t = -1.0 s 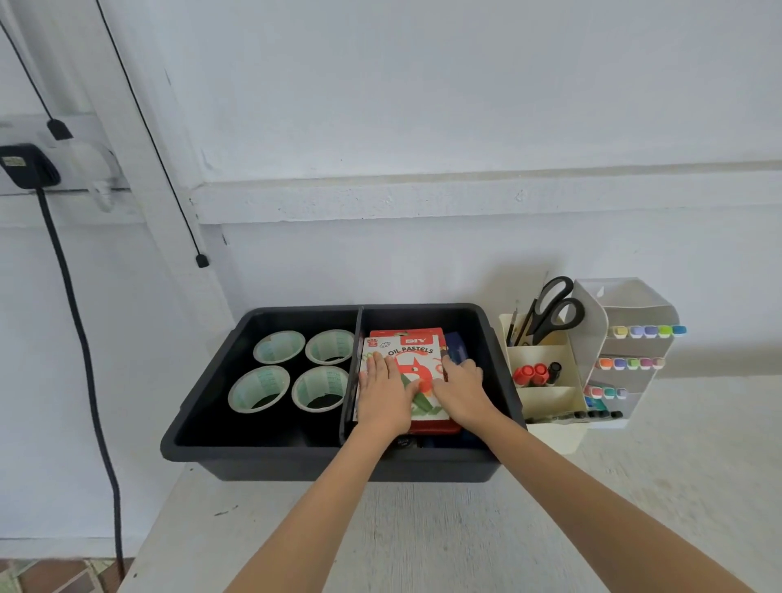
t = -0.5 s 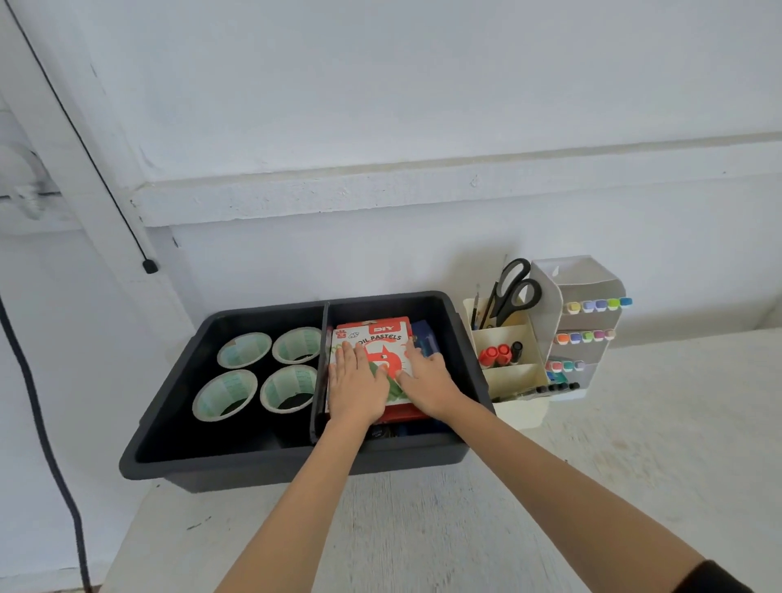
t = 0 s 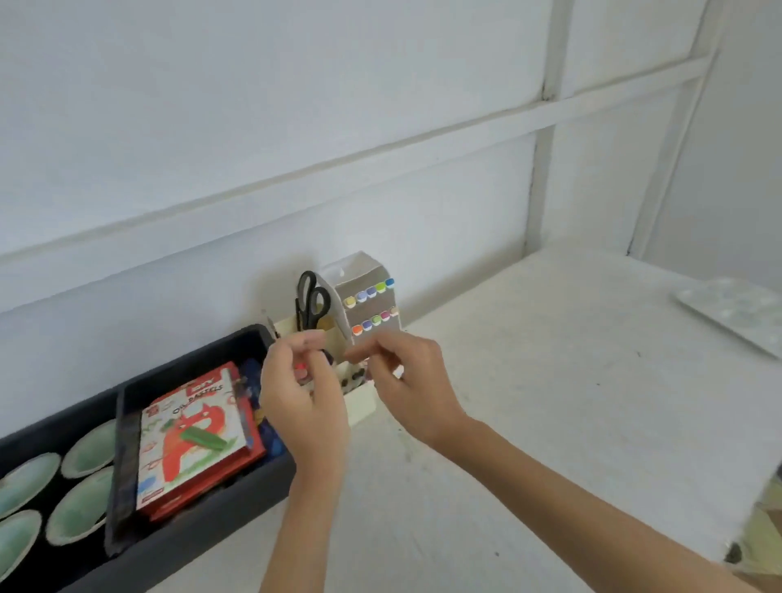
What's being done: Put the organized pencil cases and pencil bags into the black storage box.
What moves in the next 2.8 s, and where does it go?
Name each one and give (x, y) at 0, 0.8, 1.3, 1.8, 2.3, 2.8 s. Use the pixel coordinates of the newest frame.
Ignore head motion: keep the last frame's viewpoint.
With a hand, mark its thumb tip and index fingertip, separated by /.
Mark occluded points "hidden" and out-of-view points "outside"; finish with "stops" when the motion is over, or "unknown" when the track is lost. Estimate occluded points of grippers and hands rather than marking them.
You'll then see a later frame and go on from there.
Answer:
white paint palette: (740, 313) outside (768, 268) (607, 259) (253, 398) (167, 456)
left hand: (312, 345)/(321, 333) (752, 332)/(718, 318) (777, 312)/(697, 273) (586, 329)/(493, 274) (301, 438)/(200, 386) (208, 465)/(157, 450)
right hand: (380, 356)/(349, 358) outside outside (602, 306)/(596, 271) (324, 419)/(320, 348) (238, 446)/(244, 403)

